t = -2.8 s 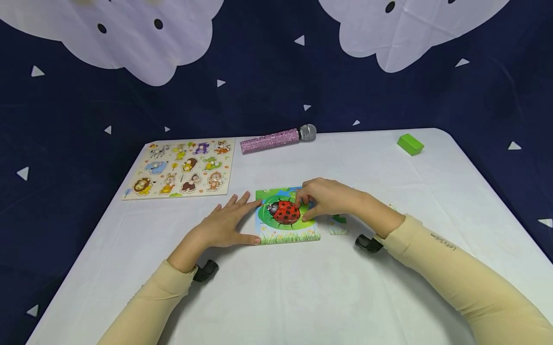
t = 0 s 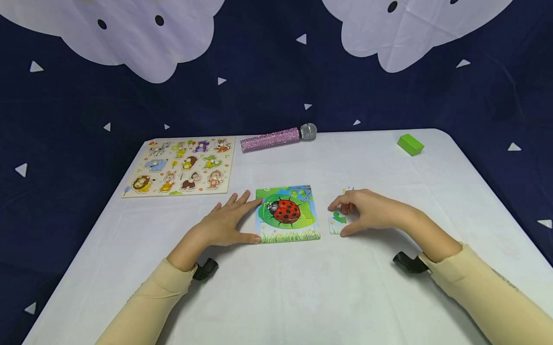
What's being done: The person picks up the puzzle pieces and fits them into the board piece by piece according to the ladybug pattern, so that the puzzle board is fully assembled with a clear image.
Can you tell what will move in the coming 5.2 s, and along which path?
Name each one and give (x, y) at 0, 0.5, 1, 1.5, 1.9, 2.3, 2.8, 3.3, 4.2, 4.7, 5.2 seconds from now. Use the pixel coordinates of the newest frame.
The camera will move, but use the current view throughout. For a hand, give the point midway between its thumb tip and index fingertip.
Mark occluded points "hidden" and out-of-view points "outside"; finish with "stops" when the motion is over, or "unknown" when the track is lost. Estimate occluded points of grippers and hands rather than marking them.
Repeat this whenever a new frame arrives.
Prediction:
white and dark green corner puzzle piece: (337, 224) (337, 224) (331, 221) (316, 221) (303, 222) (289, 225) (276, 229) (269, 229) stops
right hand: (336, 224) (338, 227) (333, 224) (318, 222) (303, 223) (293, 227) (280, 231) (273, 231) stops

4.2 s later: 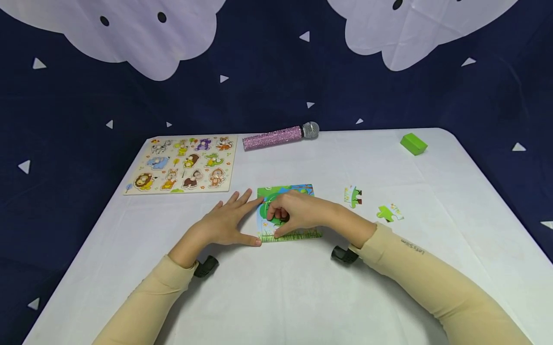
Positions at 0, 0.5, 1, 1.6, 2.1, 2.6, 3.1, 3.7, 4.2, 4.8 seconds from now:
right hand: (273, 231) (272, 232) (272, 231) (272, 230) (269, 231) (272, 229) (305, 200) (348, 188) (353, 196) (350, 198)

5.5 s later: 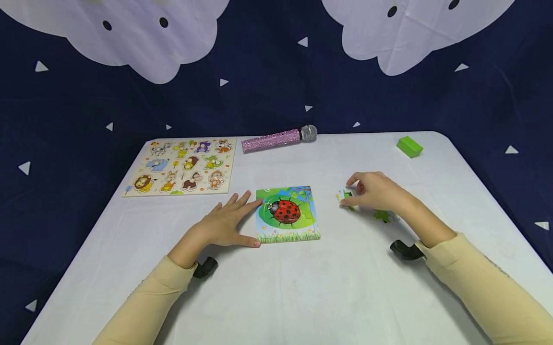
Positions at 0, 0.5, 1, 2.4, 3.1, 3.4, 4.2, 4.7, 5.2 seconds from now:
puzzle piece with ladybug legs: (346, 197) (344, 197) (344, 198) (344, 199) (327, 206) (318, 211) (295, 226) (289, 229) (287, 229)
right hand: (345, 196) (346, 199) (344, 201) (347, 203) (330, 209) (321, 213) (296, 229) (287, 232) (287, 232)

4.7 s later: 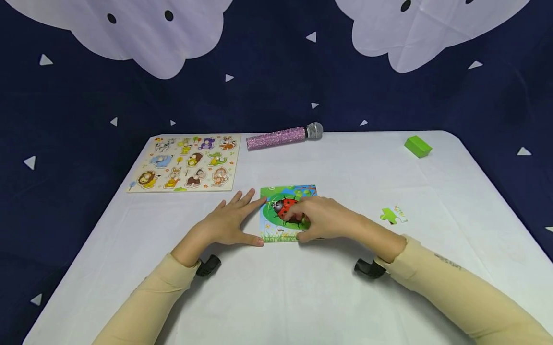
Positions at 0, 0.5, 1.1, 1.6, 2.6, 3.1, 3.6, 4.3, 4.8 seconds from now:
right hand: (292, 232) (292, 231) (292, 231) (290, 232) (333, 210) (374, 209) (390, 216) stops

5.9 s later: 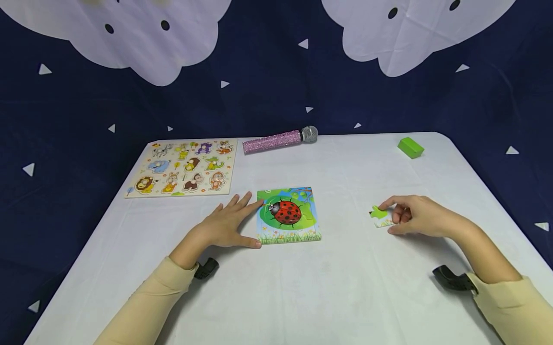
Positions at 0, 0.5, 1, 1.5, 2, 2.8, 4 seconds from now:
lime green and white corner puzzle piece: (381, 217) (383, 219) (381, 218) (376, 214) (361, 211) (325, 213) (308, 228)
right hand: (385, 222) (387, 223) (387, 222) (381, 218) (366, 215) (329, 217) (310, 232)

